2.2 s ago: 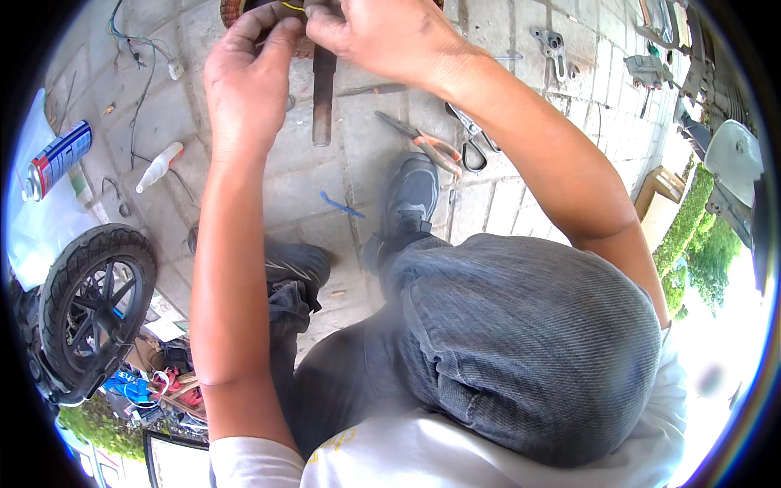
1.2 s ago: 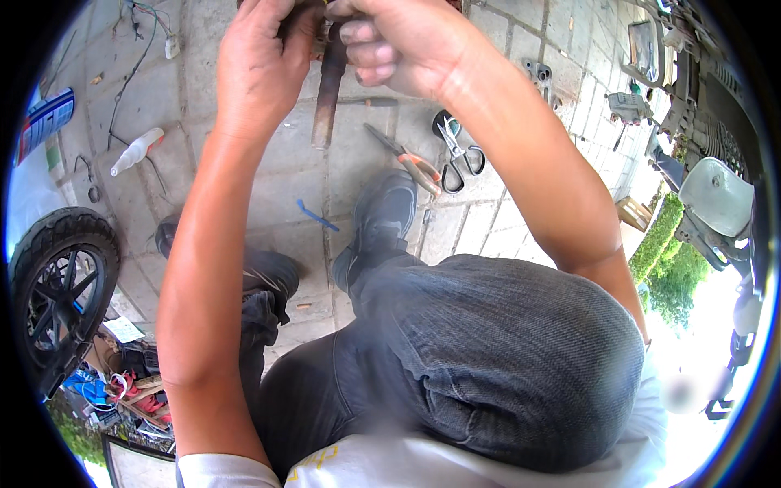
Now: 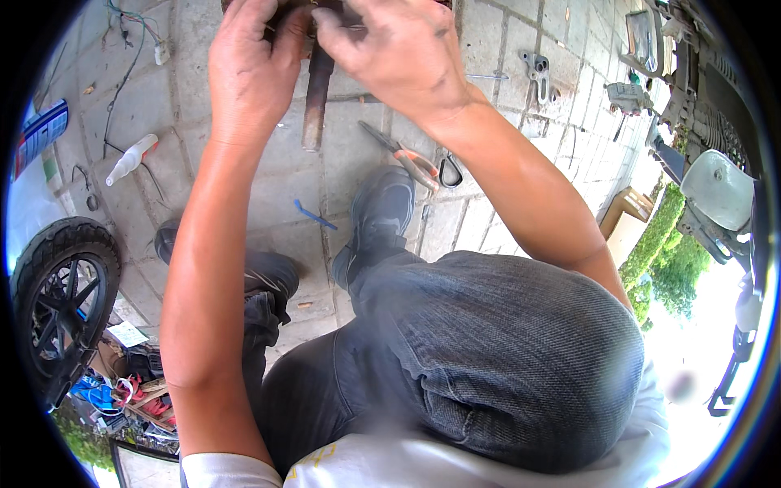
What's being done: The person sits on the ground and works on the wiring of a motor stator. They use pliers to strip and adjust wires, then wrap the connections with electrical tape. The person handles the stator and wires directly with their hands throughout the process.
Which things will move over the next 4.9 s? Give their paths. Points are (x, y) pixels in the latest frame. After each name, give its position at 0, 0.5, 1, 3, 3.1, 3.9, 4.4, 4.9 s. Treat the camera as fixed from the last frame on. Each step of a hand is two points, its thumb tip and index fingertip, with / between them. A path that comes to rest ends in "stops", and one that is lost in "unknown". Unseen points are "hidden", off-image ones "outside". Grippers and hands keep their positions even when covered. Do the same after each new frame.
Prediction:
motor stator with axle and wires: (330, 10) (331, 13) (331, 13) outside outside stops
roll of black electrical tape: hidden hidden hidden hidden hidden (428, 119) (380, 115) (307, 149)
left hand: (299, 12)/outside (298, 13)/outside (295, 13)/outside (279, 11)/(276, 11) (278, 14)/(273, 14) (240, 49)/(234, 40) (347, 165)/(323, 91) (250, 197)/(258, 112)
right hand: (327, 10)/outside (328, 4)/(332, 10) outside/(319, 15) (370, 73)/(364, 65) (392, 78)/(388, 69) (440, 121)/(448, 112) (410, 135)/(435, 113) (328, 201)/(303, 141)

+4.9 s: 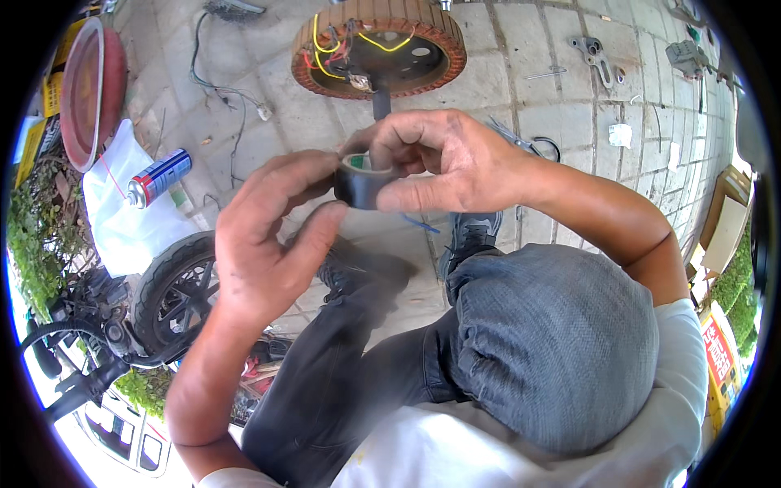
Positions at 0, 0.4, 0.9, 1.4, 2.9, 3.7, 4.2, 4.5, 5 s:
roll of black electrical tape: (364, 181) (393, 222) (431, 194) (387, 195) (324, 143) (331, 158) (329, 135) (323, 113) (319, 92)
left hand: (338, 210)/(331, 165) (352, 210)/(364, 200) (388, 164)/(400, 146) (361, 165)/(359, 163) (274, 163)/(271, 133) (287, 161)/(297, 151) (318, 81)/(304, 75) (322, 69)/(309, 74) (303, 77)/(295, 77)
right hand: (384, 209)/(369, 173) (406, 253)/(414, 217) (430, 224)/(444, 202) (384, 217)/(392, 204) (322, 180)/(329, 151) (346, 186)/(340, 159) (329, 142)/(322, 153) (322, 118)/(315, 126) (322, 97)/(311, 99)

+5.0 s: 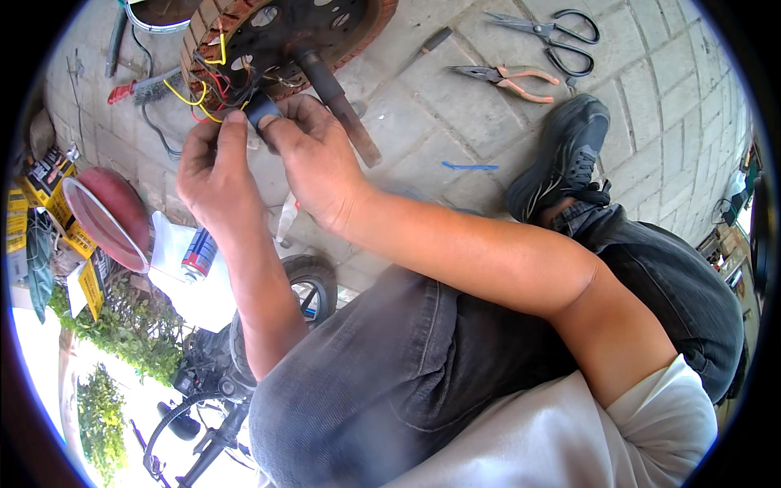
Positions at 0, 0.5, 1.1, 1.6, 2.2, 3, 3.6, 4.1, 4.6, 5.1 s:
roll of black electrical tape: (262, 113) (261, 115) (264, 112) (266, 116) (276, 83) (291, 64) (291, 63) (292, 61) (270, 72) (271, 68)
left hand: (234, 115)/(233, 116) (231, 119)/(228, 118) (224, 118)/(216, 108) (231, 115)/(213, 104) (278, 91)/(249, 86) (290, 76)/(244, 76) (297, 76)/(279, 74) (299, 69)/(285, 67) (292, 71)/(279, 71) (294, 69)/(277, 76)
right hand: (266, 118)/(262, 123) (261, 123)/(259, 120) (270, 116)/(265, 106) (263, 143)/(291, 105) (282, 48)/(305, 32) (317, 79)/(304, 40) (324, 76)/(304, 45) (329, 76)/(308, 45) (308, 77)/(275, 41) (312, 76)/(271, 36)

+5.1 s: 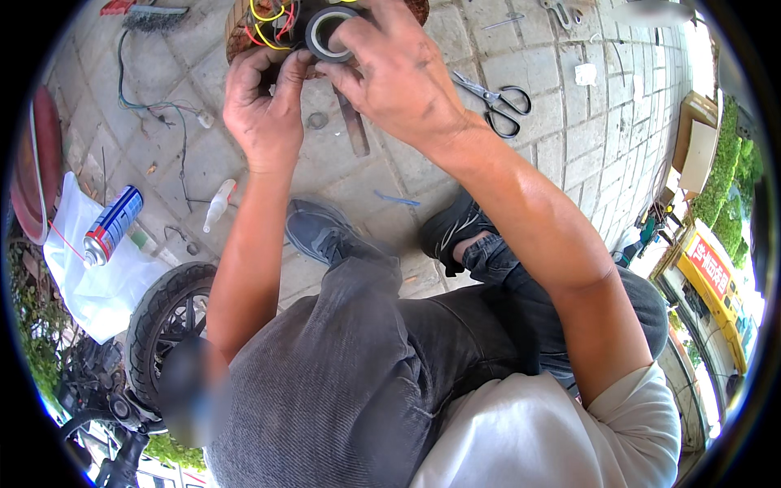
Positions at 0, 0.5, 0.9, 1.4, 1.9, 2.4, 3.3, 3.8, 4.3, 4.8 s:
motor stator with axle and wires: (322, 16) (324, 17) (324, 15) (329, 14) (327, 14) (314, 19) (333, 17) (318, 25) (311, 28) (312, 28)
roll of black electrical tape: (333, 34) (349, 47) (353, 45) (357, 34) (341, 34) (394, 57) (458, 128) stops
short strip of black electrical tape: hidden hidden hidden hidden hidden (290, 58) (305, 56) (278, 74) (263, 82) (269, 78)
left hand: (303, 56)/(285, 55) (298, 60)/(289, 53) (297, 66)/(281, 59) (317, 67)/(317, 45) (310, 63)/(301, 50) (300, 71)/(281, 51) (267, 113)/(288, 78) (266, 75)/(264, 65) (244, 81)/(243, 71) (242, 83)/(259, 71)
right hand: (336, 64)/(332, 13) (332, 74)/(350, 37) (335, 76)/(346, 35) (346, 63)/(347, 24) (341, 61)/(334, 43) (373, 87)/(386, 69) (330, 65)/(334, 72) (305, 92)/(302, 79) (285, 91)/(289, 96) (277, 69)/(278, 87)

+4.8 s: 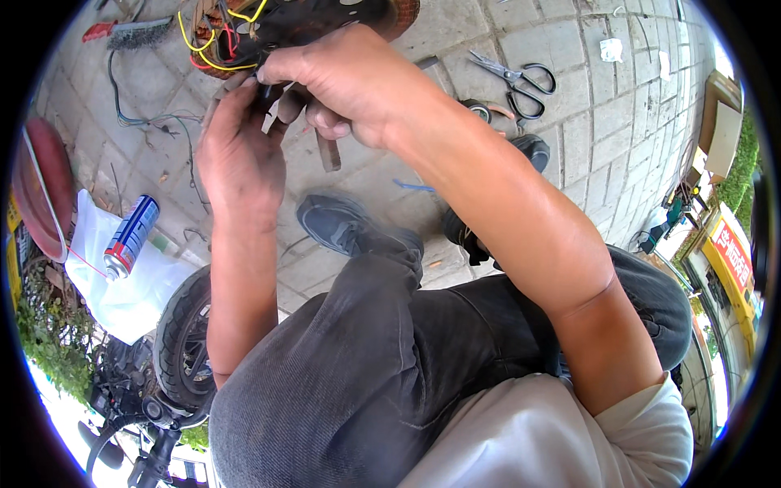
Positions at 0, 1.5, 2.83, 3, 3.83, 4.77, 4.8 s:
short strip of black electrical tape: (262, 83) (286, 119) (276, 101) (282, 103) (287, 84) (272, 72) (270, 73)
left hand: (236, 90)/(253, 74) (272, 122)/(264, 109) (255, 117)/(263, 109) (259, 119)/(269, 111) (279, 112)/(267, 105) (256, 68)/(255, 57) (254, 67)/(254, 57)
right hand: (266, 76)/(271, 93) (308, 134)/(303, 116) (291, 103)/(291, 110) (296, 109)/(297, 110) (299, 99)/(310, 97) (294, 92)/(284, 68) (291, 93)/(281, 69)

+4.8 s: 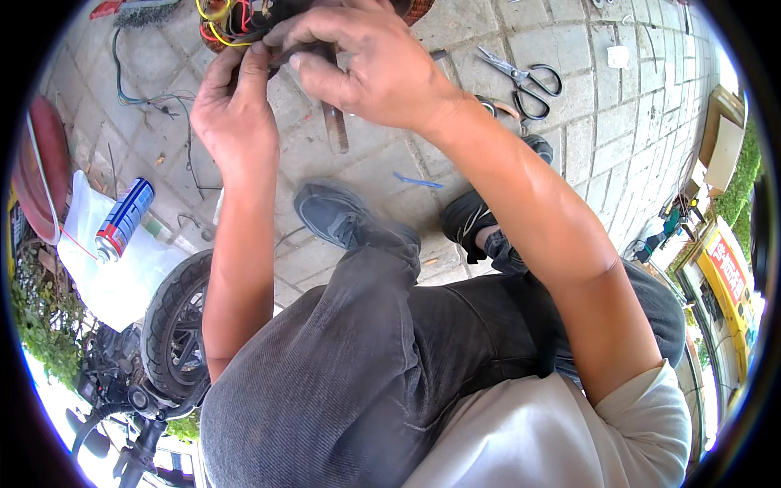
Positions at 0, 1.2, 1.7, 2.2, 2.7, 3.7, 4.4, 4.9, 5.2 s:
motor stator with axle and wires: (310, 12) (297, 25) (297, 30) (301, 30) (303, 31) (302, 35) (304, 27) (306, 21) (303, 20)
short strip of black electrical tape: (277, 54) (249, 38) (258, 40) (258, 39) (257, 40) (258, 43) (262, 46) (254, 40) (243, 43)
left hand: (261, 48)/(261, 38) (254, 56)/(236, 38) (251, 52)/(234, 36) (255, 53)/(245, 35) (250, 51)/(247, 42) (248, 53)/(242, 42) (238, 58)/(248, 37) (258, 46)/(252, 41) (253, 50)/(249, 42)
right hand: (297, 74)/(288, 49) (270, 38)/(262, 20) (269, 38)/(261, 19) (269, 41)/(263, 21) (270, 50)/(265, 30) (274, 56)/(268, 34) (298, 72)/(281, 46) (273, 37)/(272, 25) (272, 38)/(267, 26)

